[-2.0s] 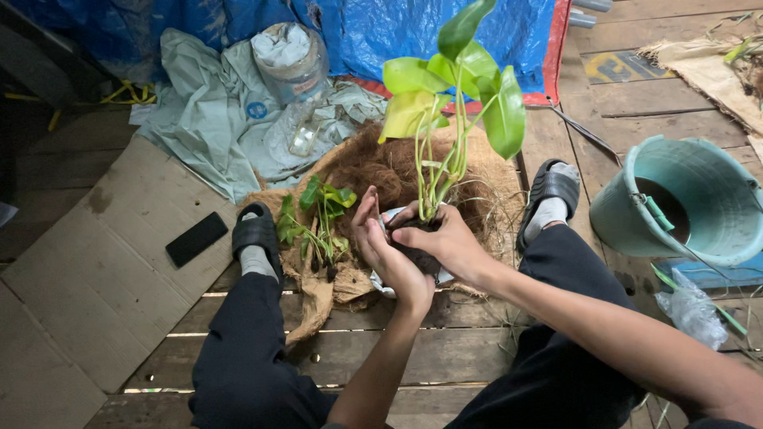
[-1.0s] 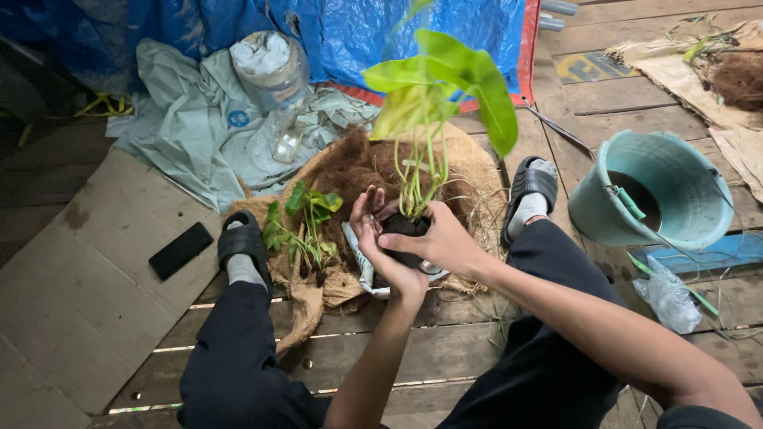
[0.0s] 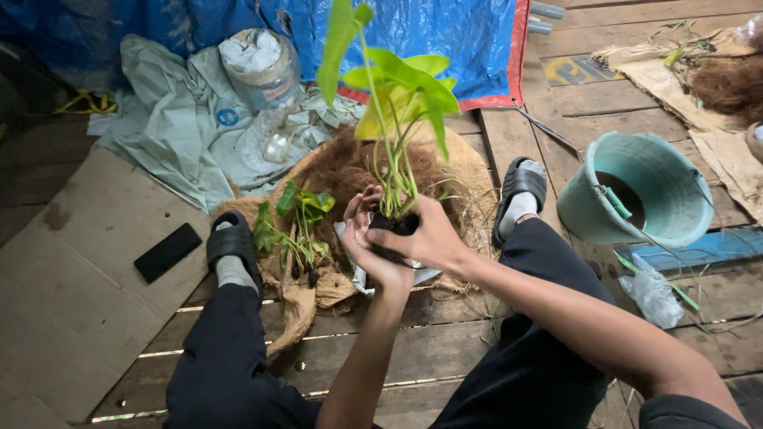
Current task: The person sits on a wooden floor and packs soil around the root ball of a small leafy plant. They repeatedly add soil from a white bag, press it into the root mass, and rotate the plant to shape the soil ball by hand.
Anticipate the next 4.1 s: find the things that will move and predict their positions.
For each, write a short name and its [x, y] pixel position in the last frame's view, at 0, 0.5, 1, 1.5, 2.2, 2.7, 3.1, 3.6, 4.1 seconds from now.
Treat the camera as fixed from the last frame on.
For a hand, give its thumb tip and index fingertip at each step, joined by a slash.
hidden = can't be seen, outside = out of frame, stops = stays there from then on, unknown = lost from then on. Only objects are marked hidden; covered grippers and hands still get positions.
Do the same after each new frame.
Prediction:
leafy plant with soil root ball: [396, 220] [403, 217] [408, 217] [389, 217] [402, 225] [419, 225] [420, 219] [418, 220] [407, 220]
left hand: [348, 224]/[361, 196] [352, 216]/[361, 194] [352, 209]/[367, 185] [344, 215]/[359, 190] [350, 203]/[370, 180] [370, 210]/[379, 172] [347, 209]/[362, 177] [350, 213]/[363, 183] [358, 211]/[378, 183]
right hand: [372, 238]/[372, 209] [378, 231]/[379, 224] [387, 214]/[384, 207] [370, 237]/[369, 213] [381, 233]/[382, 226] [402, 235]/[400, 228] [402, 224]/[396, 209] [406, 212]/[400, 201] [385, 237]/[389, 209]

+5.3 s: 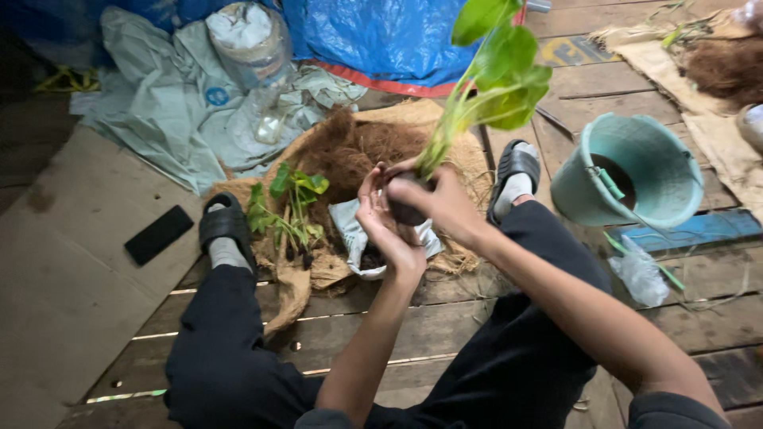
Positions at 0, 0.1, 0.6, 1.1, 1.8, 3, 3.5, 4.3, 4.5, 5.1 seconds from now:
leafy plant with soil root ball: [410, 187] [402, 200] [396, 210] [394, 219] [410, 204] [396, 213] [385, 208] [385, 216] stops
left hand: [360, 196]/[375, 167] [357, 199]/[374, 171] [349, 211]/[354, 182] [346, 219]/[358, 188] [370, 228]/[370, 188] [348, 202]/[372, 172] [348, 204]/[349, 170] [340, 207]/[347, 170] [339, 212]/[342, 175] [334, 218]/[339, 177]
right hand: [395, 192]/[392, 178] [386, 215]/[386, 192] [375, 232]/[372, 209] [377, 246]/[374, 217] [391, 204]/[386, 195] [377, 222]/[378, 183] [385, 186]/[369, 181] [372, 235]/[363, 201] [371, 237]/[367, 207] [371, 237]/[372, 219]

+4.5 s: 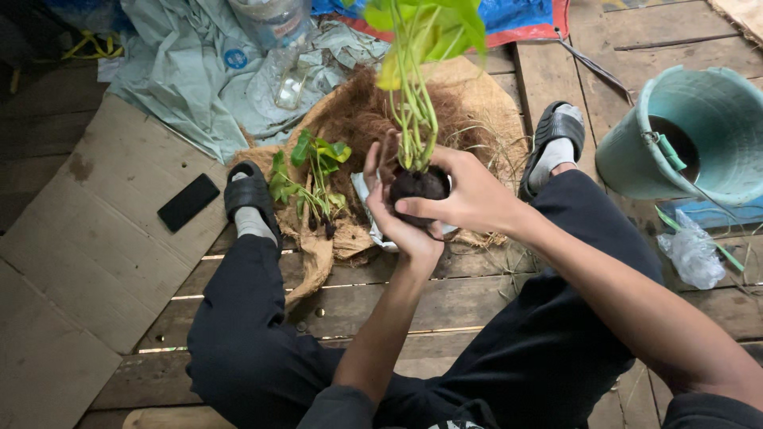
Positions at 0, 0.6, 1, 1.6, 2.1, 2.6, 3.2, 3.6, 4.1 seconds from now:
left hand: [372, 181]/[377, 142] [367, 188]/[373, 144] [379, 186]/[383, 145] [375, 179]/[386, 141] [377, 179]/[390, 146] stops
right hand: [405, 209]/[402, 177] [405, 209]/[407, 189] [416, 173]/[406, 161] [402, 203]/[398, 186] stops

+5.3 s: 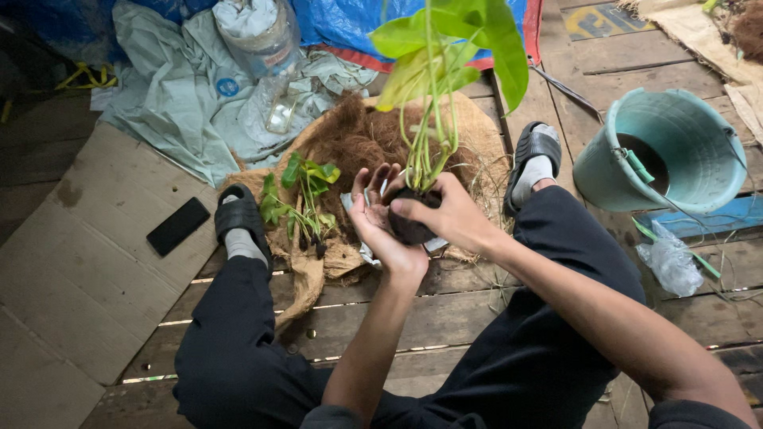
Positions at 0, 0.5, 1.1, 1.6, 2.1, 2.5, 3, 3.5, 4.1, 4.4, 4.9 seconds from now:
leafy plant with soil root ball: [415, 203] [414, 204] [419, 194] [420, 198] [433, 183] [426, 189] [406, 197] [392, 200] [408, 200] [396, 201] [388, 217]
left hand: [358, 198]/[369, 172] [369, 197]/[375, 169] [376, 191]/[388, 161] [380, 191]/[394, 165] [385, 182]/[392, 172] [375, 183]/[404, 162] [371, 195]/[392, 171] [358, 193]/[370, 180] [374, 176]/[394, 156] [365, 180]/[387, 165] [363, 198]/[391, 187]
right hand: [396, 208]/[392, 201] [395, 221]/[392, 203] [400, 201]/[399, 188] [401, 204]/[397, 190] [418, 176]/[415, 164] [409, 188]/[405, 172] [386, 225]/[392, 166] [397, 224]/[396, 174] [413, 226]/[405, 176] [396, 232]/[393, 175] [420, 194]/[420, 181]

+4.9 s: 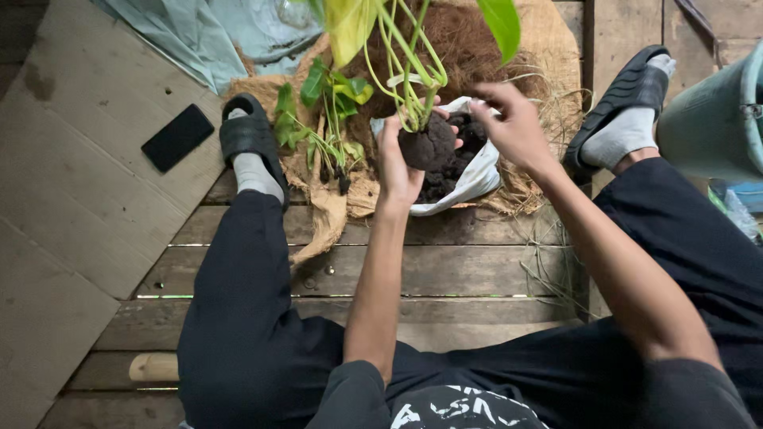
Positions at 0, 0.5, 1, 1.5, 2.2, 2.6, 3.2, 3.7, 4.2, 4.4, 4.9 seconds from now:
leafy plant with soil root ball: [426, 139] [423, 144] [421, 146] [420, 145] [420, 146] [419, 145] [418, 134] [425, 119] [451, 134] [445, 140] [415, 96]
small clump of dark soil: hidden hidden hidden hidden hidden hidden [462, 129] [510, 41] [523, 86] [525, 101] [512, 103]
left hand: [397, 111]/[436, 98] [394, 112]/[434, 101] [392, 114]/[432, 105] [391, 112]/[429, 104] [392, 114]/[428, 106] [390, 114]/[425, 103] [388, 105]/[422, 88] [393, 90]/[431, 68] [418, 99]/[465, 78] [413, 107]/[457, 89] [377, 47]/[438, 39]
right hand: [471, 109]/[472, 91] [457, 138]/[455, 118] [452, 138]/[451, 121] [453, 154]/[454, 133] [452, 166]/[456, 144] [452, 151]/[455, 134] [454, 129]/[459, 114] [531, 37]/[509, 31] [544, 85]/[520, 73] [543, 95]/[518, 82] [524, 95]/[502, 93]

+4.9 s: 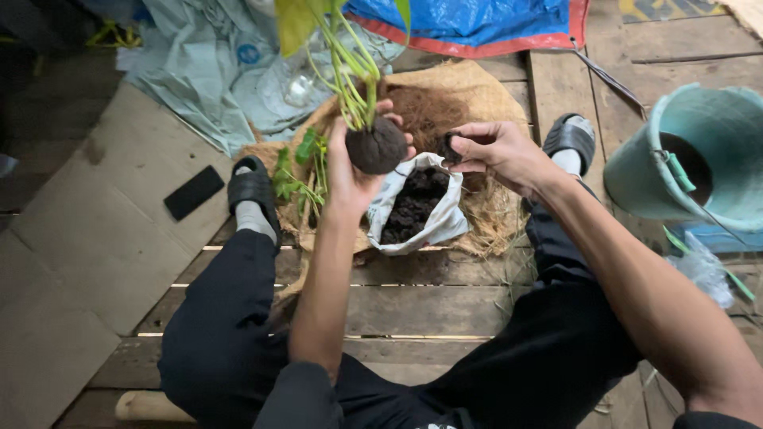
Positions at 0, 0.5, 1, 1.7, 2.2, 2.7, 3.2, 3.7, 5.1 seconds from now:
leafy plant with soil root ball: [374, 142] [346, 76] [356, 149] [346, 151] [356, 157] [355, 157] [355, 156] [356, 158] [364, 162]
small clump of dark soil: [451, 148] [455, 151] [448, 142] [446, 148] [447, 148] [446, 146] [442, 146] [444, 160] [434, 158]
left hand: [346, 109]/[388, 104] [314, 36]/[361, 40] [333, 115]/[370, 117] [322, 115]/[363, 119] [334, 121]/[375, 128] [333, 120]/[374, 128] [334, 121]/[373, 127] [336, 122]/[375, 130] [347, 127]/[384, 135]
right hand: [456, 141]/[444, 142] [454, 144]/[447, 143] [456, 128]/[442, 135] [454, 136]/[447, 144] [450, 141]/[440, 133] [443, 161]/[437, 142] [443, 153]/[435, 134] [441, 169]/[434, 156] [439, 156]/[428, 143]

